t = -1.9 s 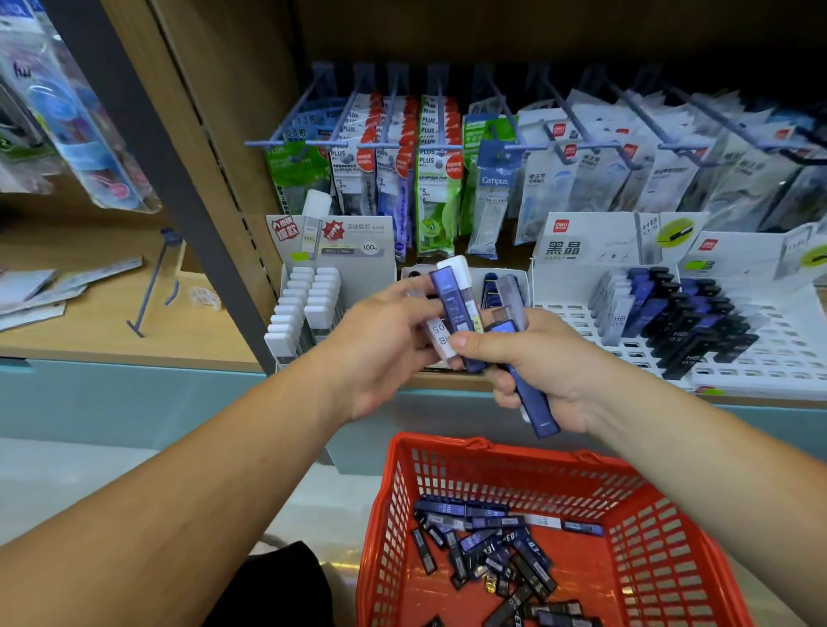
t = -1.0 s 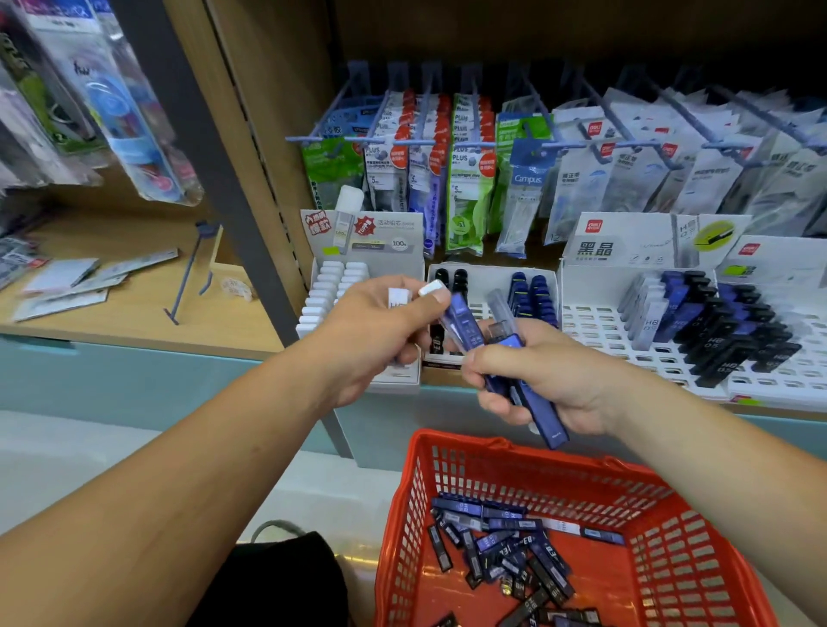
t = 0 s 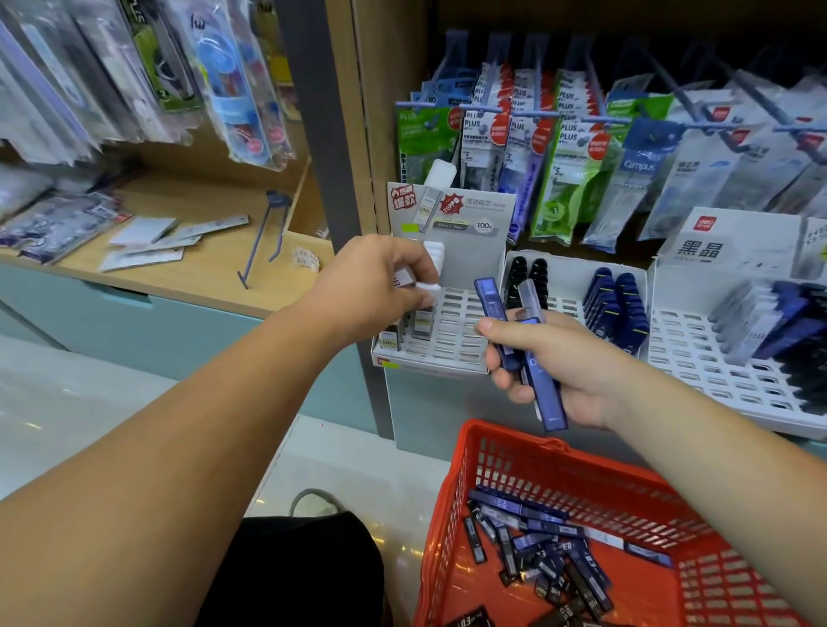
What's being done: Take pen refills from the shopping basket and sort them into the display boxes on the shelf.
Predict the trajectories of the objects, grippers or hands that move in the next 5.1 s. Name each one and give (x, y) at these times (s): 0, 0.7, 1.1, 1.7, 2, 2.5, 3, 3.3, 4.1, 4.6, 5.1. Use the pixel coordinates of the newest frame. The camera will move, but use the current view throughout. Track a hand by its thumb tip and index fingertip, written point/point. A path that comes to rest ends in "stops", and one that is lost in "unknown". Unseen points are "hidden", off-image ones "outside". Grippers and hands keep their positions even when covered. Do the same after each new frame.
pale lavender HB refill case: (403, 278) (459, 303) (545, 312) (581, 289) (632, 294) hidden hidden hidden (799, 319) outside (787, 284)
blue refill case: (496, 321) (540, 316) (616, 332) (637, 340) (686, 329) (815, 343) (820, 344) (812, 349) hidden hidden hidden
blue refill case: (544, 383) (611, 390) (779, 423) outside outside outside outside outside outside outside outside
pale lavender refill case: (530, 300) (577, 298) (666, 312) (701, 327) (773, 337) outside hidden hidden hidden hidden hidden
left hand: (432, 296)/(433, 285) (483, 244)/(500, 282) (556, 241)/(569, 295) (623, 288)/(616, 305) (681, 304)/(667, 308) (809, 322)/(809, 308) (819, 325)/(826, 316) (815, 340)/(823, 330) outside outside outside/(820, 308)
right hand: (475, 328)/(484, 338) (513, 329)/(526, 341) (606, 343)/(587, 349) (644, 351)/(641, 358) (707, 350)/(699, 367) outside outside outside outside outside outside

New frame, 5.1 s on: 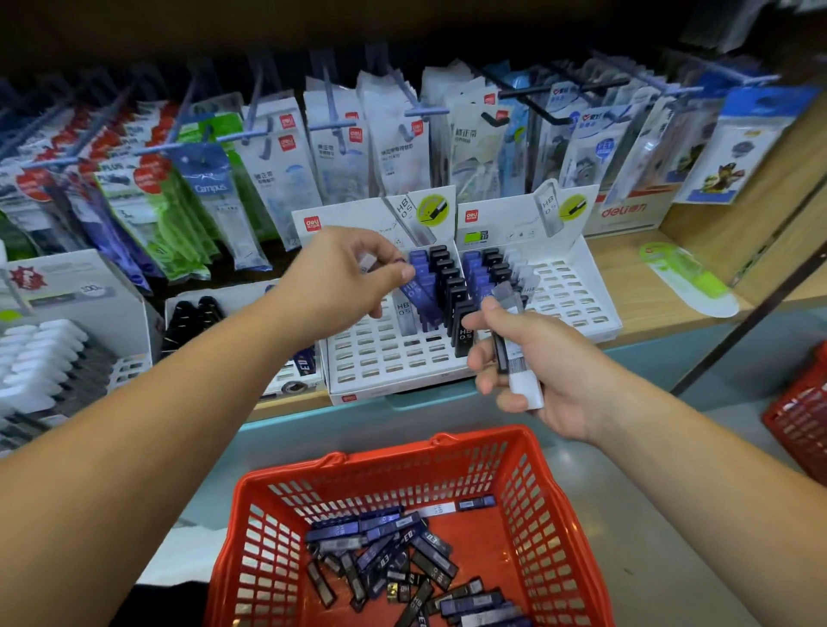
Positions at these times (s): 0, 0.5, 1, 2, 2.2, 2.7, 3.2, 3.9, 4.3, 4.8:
pale lavender HB refill case: (368, 262) (391, 267) (412, 271) (321, 276) (300, 281) (329, 349) (333, 340) (286, 324) (253, 313) (9, 418)
blue refill case: (419, 295) (422, 310) stops
pale lavender refill case: hidden hidden (518, 313) (384, 308) (384, 311) (402, 303) (398, 309) (392, 313) (371, 326) (336, 350)
black HB refill case: (500, 352) (503, 332) (487, 327) (416, 374) (445, 333) (453, 276) (423, 287) (408, 288) (317, 325) (60, 411)
white-capped refill case: (518, 356) (542, 356) (537, 367) (457, 383) (471, 347) (469, 272) hidden hidden (364, 311) (151, 423)
left hand: (411, 266)/(402, 275) (413, 291)/(416, 288) (445, 275)/(438, 278) (363, 269)/(347, 282) (343, 293)/(345, 275) (356, 309)/(371, 325) (336, 288)/(361, 313) (347, 280)/(359, 309) (302, 317)/(312, 331) (86, 443)/(60, 430)
right hand: (479, 305)/(463, 328) (495, 321)/(480, 331) (485, 316)/(473, 327) (407, 387)/(394, 384) (407, 347)/(422, 354) (428, 279)/(428, 286) (406, 297)/(408, 289) (405, 294)/(414, 297) (293, 346)/(321, 334) (113, 413)/(126, 411)

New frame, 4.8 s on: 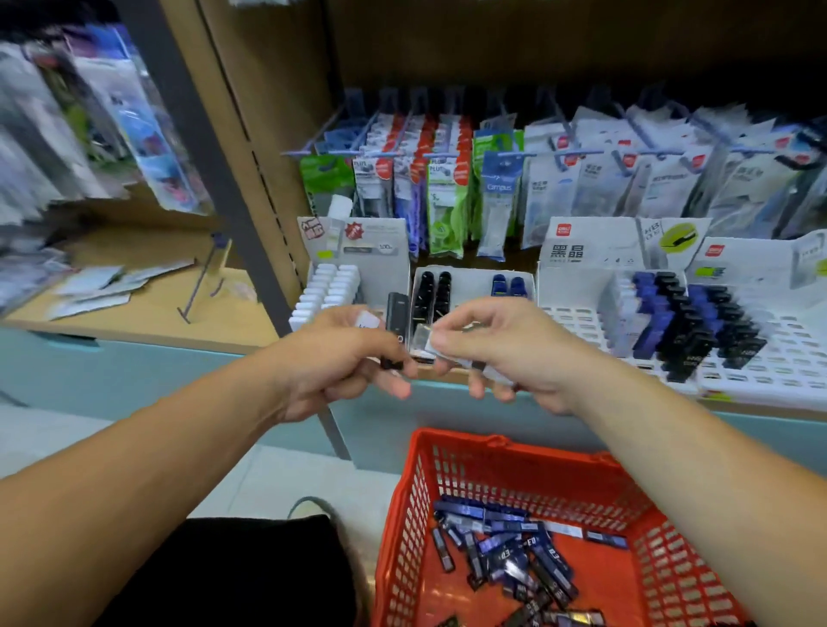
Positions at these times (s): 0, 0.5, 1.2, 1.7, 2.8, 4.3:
pale lavender HB refill case: (367, 322) (301, 340) (273, 353) (285, 341) (753, 286) hidden
black HB refill case: (394, 327) (330, 329) (301, 345) (328, 325) outside outside
white-capped refill case: (452, 353) (377, 328) (342, 330) hidden hidden hidden
left hand: (403, 354)/(391, 340) (345, 358)/(331, 354) (312, 366)/(294, 364) (327, 357)/(326, 353) (751, 318)/(748, 319) (780, 328)/(778, 336)
right hand: (434, 338)/(434, 340) (376, 322)/(383, 304) (352, 316)/(354, 304) (351, 312)/(336, 300) outside outside

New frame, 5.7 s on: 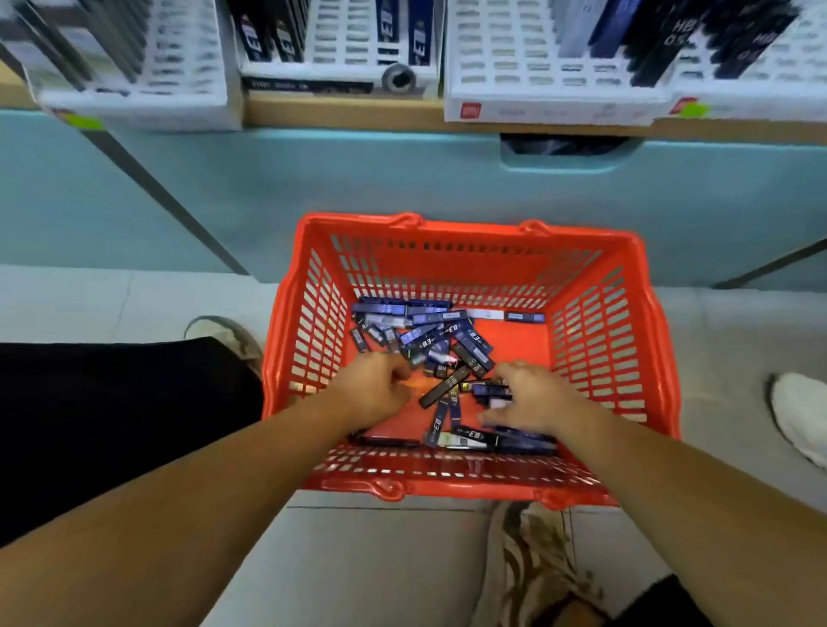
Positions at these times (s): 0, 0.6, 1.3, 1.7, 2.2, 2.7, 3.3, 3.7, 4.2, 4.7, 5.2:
white-capped refill case: (461, 442) (461, 442) (461, 442) (461, 442) (461, 442) (461, 442) (461, 442) (461, 442) (461, 442) (461, 442) (438, 393)
bunch of blue and dark refill cases: hidden hidden hidden hidden hidden hidden hidden hidden hidden (508, 355) (525, 345)
left hand: (408, 387)/(408, 379) (385, 415)/(383, 399) (388, 434)/(384, 386) (393, 434)/(386, 377) (401, 385)/(392, 378) (430, 435)/(414, 381) (443, 441)/(428, 388) (445, 415)/(425, 370) (430, 407)/(415, 363) (423, 397)/(428, 377) (415, 398)/(427, 366)
right hand: (478, 423)/(493, 386) (476, 412)/(501, 370) (449, 429)/(473, 377) (491, 458)/(504, 369) (488, 430)/(502, 358) (488, 425)/(506, 350) (486, 428)/(507, 347) (477, 373)/(541, 339) (471, 383)/(522, 359) (486, 372)/(494, 362) (510, 354)/(517, 356)

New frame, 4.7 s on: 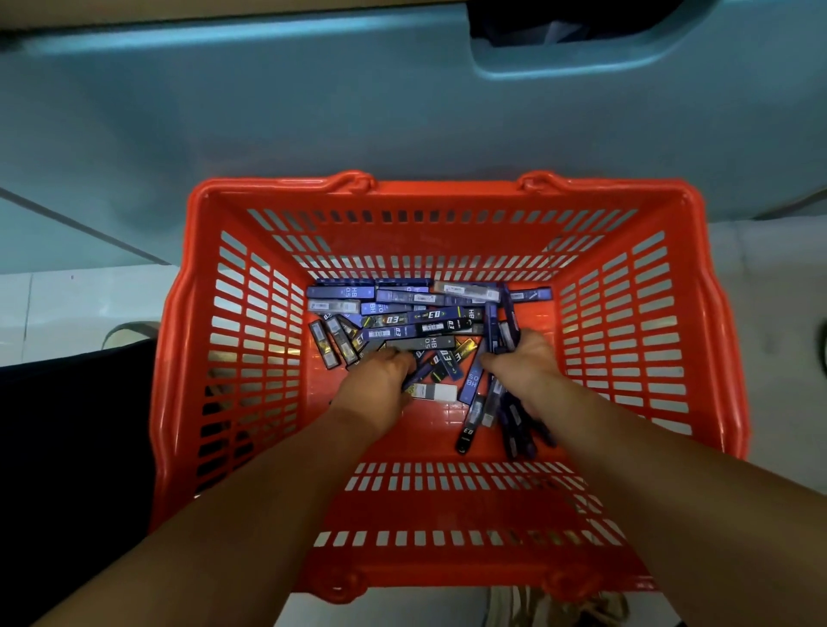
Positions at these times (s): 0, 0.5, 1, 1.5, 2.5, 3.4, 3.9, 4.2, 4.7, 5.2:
white-capped refill case: (432, 392) (423, 391) (398, 325) (278, 115) hidden hidden hidden hidden hidden hidden
black EB refill case: hidden hidden (355, 421) (262, 412) hidden outside outside outside outside outside
blue HB refill case: hidden hidden (381, 331) (251, 150) hidden hidden hidden hidden hidden hidden
bunch of blue and dark refill cases: (507, 334) (528, 321) (491, 340) (513, 339) hidden hidden hidden hidden hidden hidden
left hand: (406, 395)/(411, 369) (397, 397)/(408, 354) (403, 338)/(403, 344) (363, 166)/(327, 211) unknown
right hand: (481, 357)/(490, 343) (509, 335)/(518, 334) (463, 320)/(468, 352) (388, 224)/(414, 319) unknown

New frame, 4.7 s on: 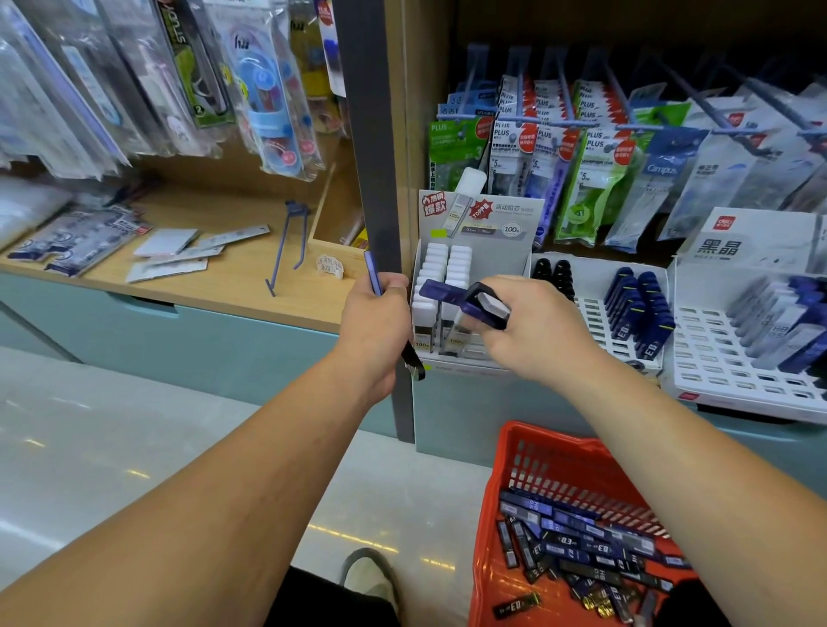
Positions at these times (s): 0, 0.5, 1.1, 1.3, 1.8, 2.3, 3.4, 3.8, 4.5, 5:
black EB refill case: (413, 361) (420, 355) (506, 340) (555, 319) (595, 313) (627, 299) (584, 281) (583, 281) (604, 271) (604, 271)
blue HB refill case: (372, 273) (374, 273) (447, 254) (495, 263) (527, 280) (550, 278) (550, 298) (546, 297) (563, 289) (606, 329)
bunch of blue and dark refill cases: (481, 305) (470, 307) (573, 362) (638, 356) (694, 345) (713, 304) (603, 258) (600, 253) (691, 361) (707, 360)
left hand: (396, 286)/(410, 283) (405, 299)/(412, 278) (481, 281)/(493, 261) (507, 290)/(528, 282) (564, 301)/(560, 304) (572, 278)/(561, 308) (553, 289)/(556, 286) (549, 289)/(555, 284) (610, 275)/(602, 295) (675, 344)/(644, 359)
right hand: (472, 321)/(463, 311) (450, 322)/(452, 309) (517, 349)/(526, 351) (581, 332)/(587, 344) (638, 312)/(637, 310) (668, 277)/(678, 278) (599, 275)/(599, 270) (593, 266)/(602, 263) (618, 336)/(620, 346) (687, 283)/(686, 326)

